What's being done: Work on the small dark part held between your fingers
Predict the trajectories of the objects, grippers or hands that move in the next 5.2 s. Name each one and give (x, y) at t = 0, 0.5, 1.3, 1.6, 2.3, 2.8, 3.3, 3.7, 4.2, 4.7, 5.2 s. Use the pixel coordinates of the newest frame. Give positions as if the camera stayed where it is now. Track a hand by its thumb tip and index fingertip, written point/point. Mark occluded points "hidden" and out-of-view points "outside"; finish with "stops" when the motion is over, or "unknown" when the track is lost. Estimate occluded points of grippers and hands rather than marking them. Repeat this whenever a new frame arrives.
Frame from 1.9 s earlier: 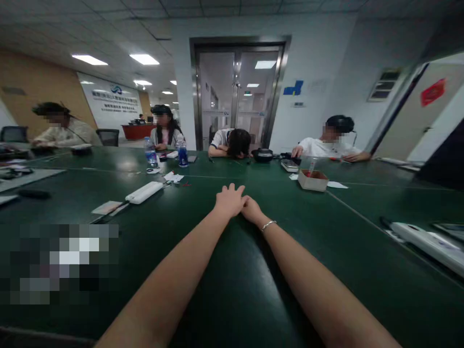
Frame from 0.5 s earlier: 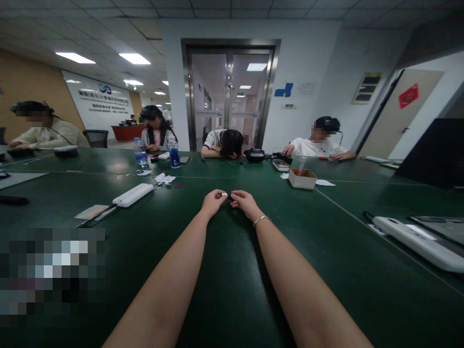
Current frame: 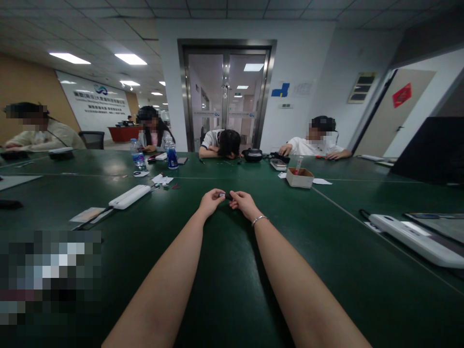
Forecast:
left hand: (225, 198)/(225, 194) (225, 198)/(225, 195) (226, 194)/(224, 197) (225, 194)/(224, 198) (221, 190)/(220, 205) (221, 190)/(221, 202) (224, 194)/(223, 196) (225, 196)/(224, 194) (224, 194)/(221, 199) (221, 190)/(221, 202) (223, 193)/(224, 196)

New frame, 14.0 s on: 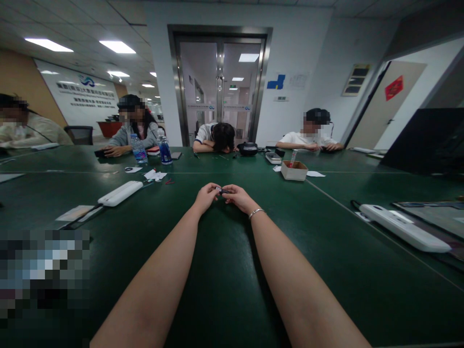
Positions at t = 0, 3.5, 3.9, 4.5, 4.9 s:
right hand: (222, 196)/(223, 190) (336, 196)/(327, 185) (227, 193)/(226, 190) (231, 192)/(230, 184) (230, 192)/(229, 185)

